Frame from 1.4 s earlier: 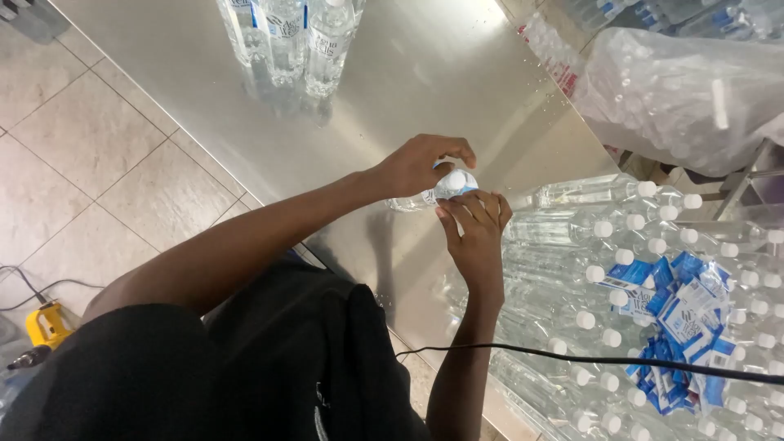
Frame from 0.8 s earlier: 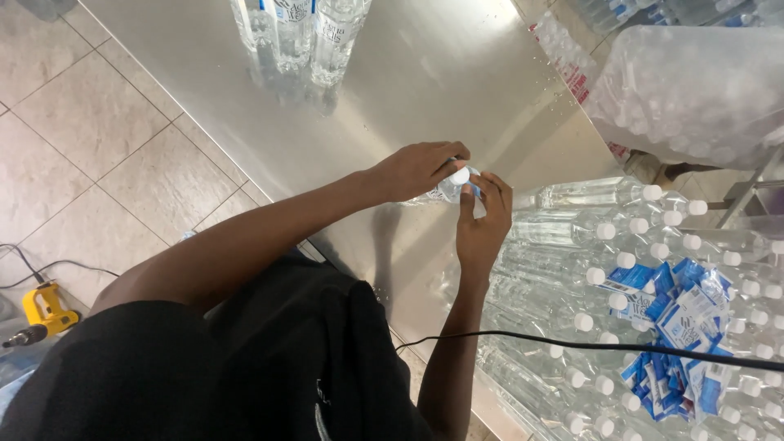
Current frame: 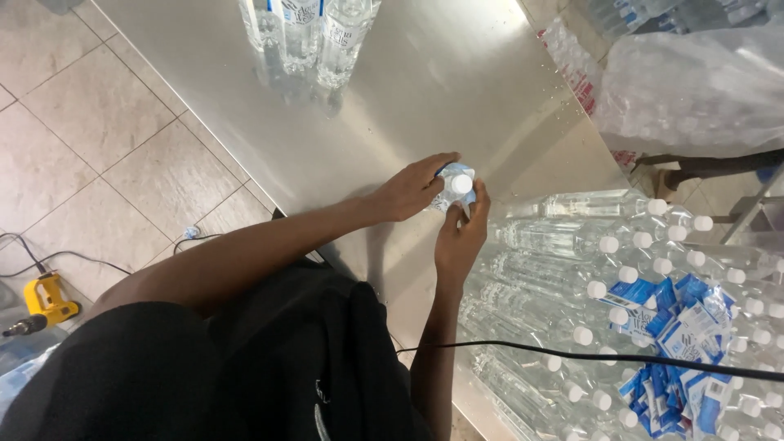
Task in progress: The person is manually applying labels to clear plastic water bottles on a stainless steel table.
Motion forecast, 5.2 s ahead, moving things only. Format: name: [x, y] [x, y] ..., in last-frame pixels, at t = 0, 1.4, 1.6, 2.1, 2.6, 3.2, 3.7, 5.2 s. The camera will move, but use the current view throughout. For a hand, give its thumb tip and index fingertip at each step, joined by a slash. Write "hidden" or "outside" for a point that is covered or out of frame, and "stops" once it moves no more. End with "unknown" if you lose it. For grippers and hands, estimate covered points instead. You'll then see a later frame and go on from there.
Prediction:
clear water bottle with white cap: [451, 189] [449, 188] [449, 189] [447, 187] [445, 189] [435, 190] [390, 151] hidden
blue and white label sleeve: [452, 189] [443, 191] [442, 191] [439, 191] [432, 191] [421, 191] [377, 153] hidden
left hand: [440, 177]/[455, 157] [431, 182]/[447, 158] [430, 180]/[447, 160] [428, 174]/[442, 160] [428, 176]/[440, 162] [421, 175]/[420, 175] [353, 134]/[353, 129] [413, 199]/[417, 162]
right hand: [459, 204]/[480, 182] [453, 206]/[479, 188] [453, 207]/[481, 188] [447, 206]/[479, 191] [445, 206]/[476, 190] [394, 206]/[447, 183] [350, 168]/[394, 146] [578, 339]/[604, 334]

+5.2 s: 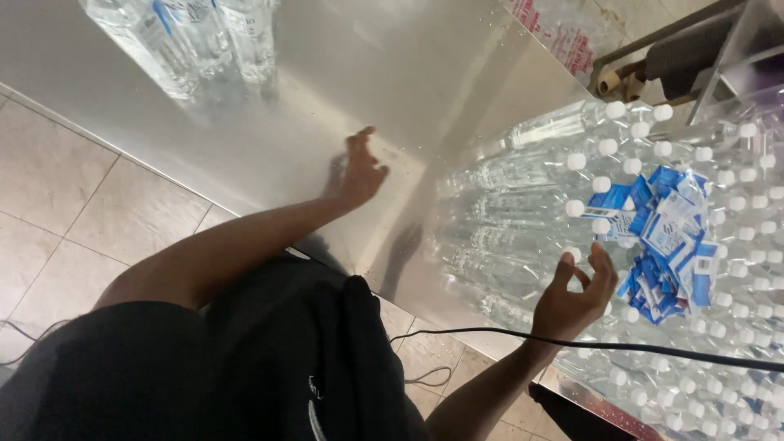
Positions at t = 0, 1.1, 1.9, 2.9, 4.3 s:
clear water bottle with white cap: hidden [430, 161] [367, 170] stops
blue and white label sleeve: hidden [696, 255] [473, 129] [449, 195] [431, 179]
left hand: [381, 168]/[374, 129] [421, 176]/[437, 123] [464, 170]/[459, 138] [465, 148]/[440, 197] [453, 147]/[417, 165]
right hand: [572, 257]/[595, 246] [709, 285]/[707, 266] [463, 168]/[467, 159] [491, 144]/[468, 180] [468, 178]/[459, 187]

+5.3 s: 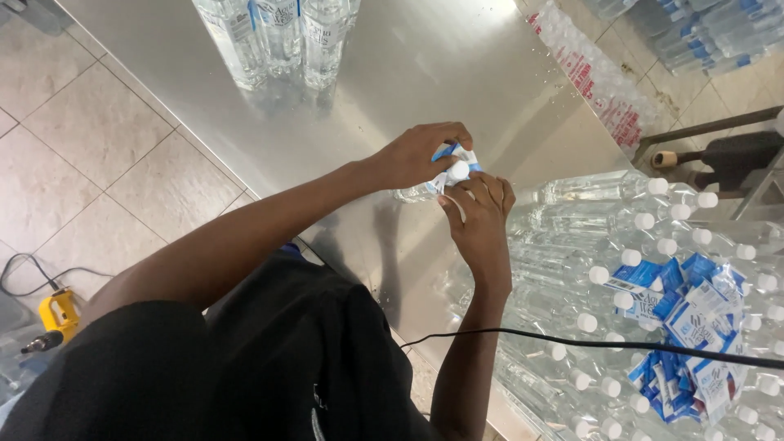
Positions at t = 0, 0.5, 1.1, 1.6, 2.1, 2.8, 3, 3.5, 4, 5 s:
clear water bottle with white cap: [431, 184] [446, 181] [453, 177] [446, 177] [445, 179] [435, 183] [433, 183] [420, 168] [283, 70] [283, 70]
blue and white label sleeve: [454, 164] [460, 171] [457, 176] [444, 178] [437, 181] [421, 185] [418, 185] [406, 170] [283, 70] [283, 70]
left hand: [458, 159]/[466, 148] [449, 153]/[463, 143] [442, 162]/[459, 146] [438, 165]/[444, 139] [432, 164]/[440, 148] [415, 169]/[422, 157] [419, 168]/[422, 163] [402, 151]/[403, 153] [293, 164]/[278, 135] [506, 358]/[535, 324]
right hand: [438, 200]/[444, 193] [459, 195]/[459, 187] [476, 186]/[480, 166] [467, 188]/[475, 169] [461, 194]/[478, 172] [458, 199]/[483, 179] [431, 204]/[471, 187] [389, 187]/[430, 165] [296, 119]/[334, 85] [537, 433]/[545, 425]

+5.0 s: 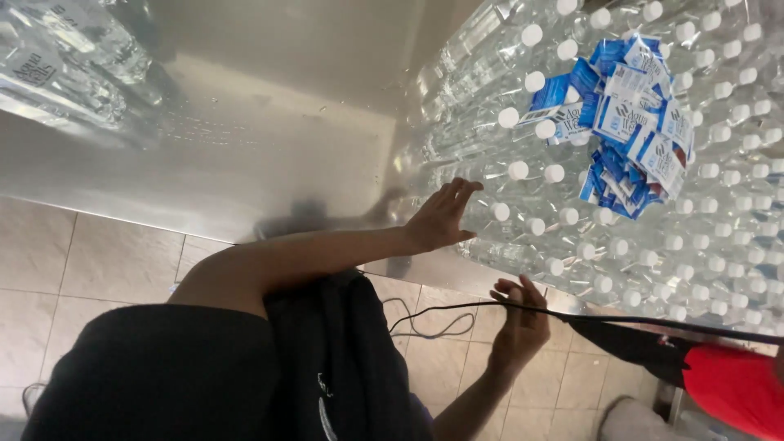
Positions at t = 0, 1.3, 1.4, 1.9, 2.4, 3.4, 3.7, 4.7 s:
clear water bottle with white cap: hidden [258, 134] [258, 134] [258, 134] [258, 134] [258, 134] [262, 135] [274, 136]
blue and white label sleeve: hidden [681, 154] [688, 157] [364, 80] [338, 157] [340, 148] [341, 118] [315, 96]
left hand: [473, 237]/[481, 191] [295, 83]/[277, 20] [309, 83]/[304, 40] [349, 78]/[361, 63] [310, 73]/[329, 128] [325, 89]/[341, 114] [324, 100]/[326, 78] [321, 78]/[305, 81]
right hand: [516, 289]/[522, 278] [662, 153]/[679, 143] [673, 150]/[681, 146] [371, 127]/[363, 108] [302, 138]/[328, 152] [337, 146]/[366, 126] [350, 105]/[360, 92] [314, 135]/[318, 125]

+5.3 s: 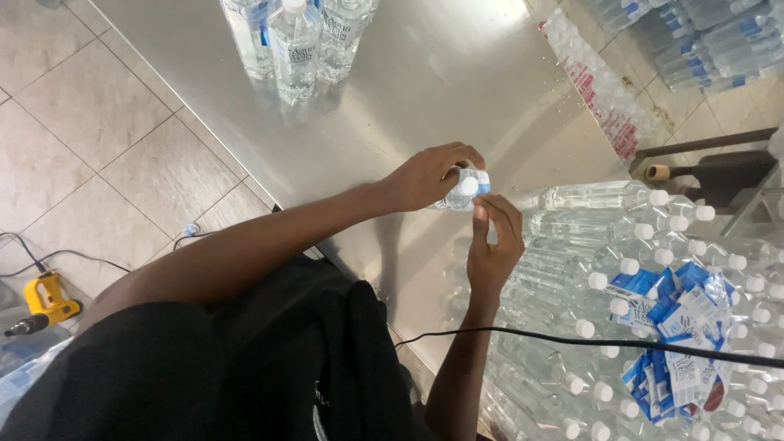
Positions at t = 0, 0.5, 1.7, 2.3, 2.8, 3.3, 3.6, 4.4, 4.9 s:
clear water bottle with white cap: [453, 192] [457, 190] [448, 189] [444, 191] [416, 156] [399, 12] [384, 19] stops
blue and white label sleeve: [466, 187] [460, 188] [435, 189] [428, 192] [401, 158] [391, 23] [387, 11] stops
clear water bottle with white cap: hidden hidden hidden hidden hidden hidden hidden [553, 258] [522, 243]
left hand: [456, 171]/[480, 167] [458, 165]/[468, 162] [433, 181]/[445, 160] [426, 179]/[426, 180] [392, 143]/[393, 143] [323, 157]/[332, 131] [370, 193]/[387, 175] [540, 283]/[577, 228] [512, 263]/[539, 219]
right hand: [479, 208]/[476, 200] [481, 196]/[501, 175] [472, 208]/[482, 188] [407, 210]/[463, 190] [385, 173]/[433, 157] [370, 48]/[410, 18] [400, 110]/[443, 94] [581, 424]/[589, 416] [660, 358]/[687, 346]

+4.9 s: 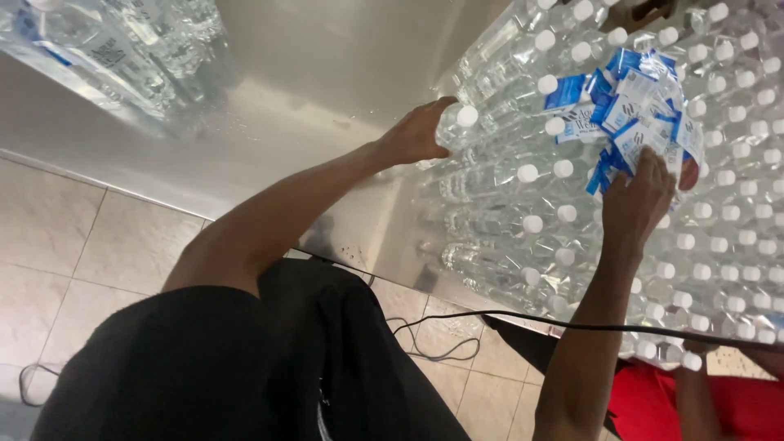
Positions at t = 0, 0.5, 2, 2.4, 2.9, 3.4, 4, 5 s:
clear water bottle with white cap: [448, 131] [329, 124] [283, 141] stops
blue and white label sleeve: [637, 145] [597, 102] [403, 110] [378, 110] [377, 107] [374, 122] [377, 122] [385, 87]
left hand: [450, 156]/[455, 99] [333, 150]/[343, 92] [399, 56]/[388, 118] [366, 36]/[380, 90] [349, 59]/[361, 65] [348, 67]/[356, 86] [358, 88]/[369, 83] [364, 110]/[376, 76]
right hand: [628, 173]/[649, 147] [588, 130]/[587, 121] [419, 70]/[415, 112] [374, 102]/[399, 92] [394, 86]/[393, 87] [402, 107]/[401, 116] [401, 110]/[397, 112] [409, 76]/[402, 68]

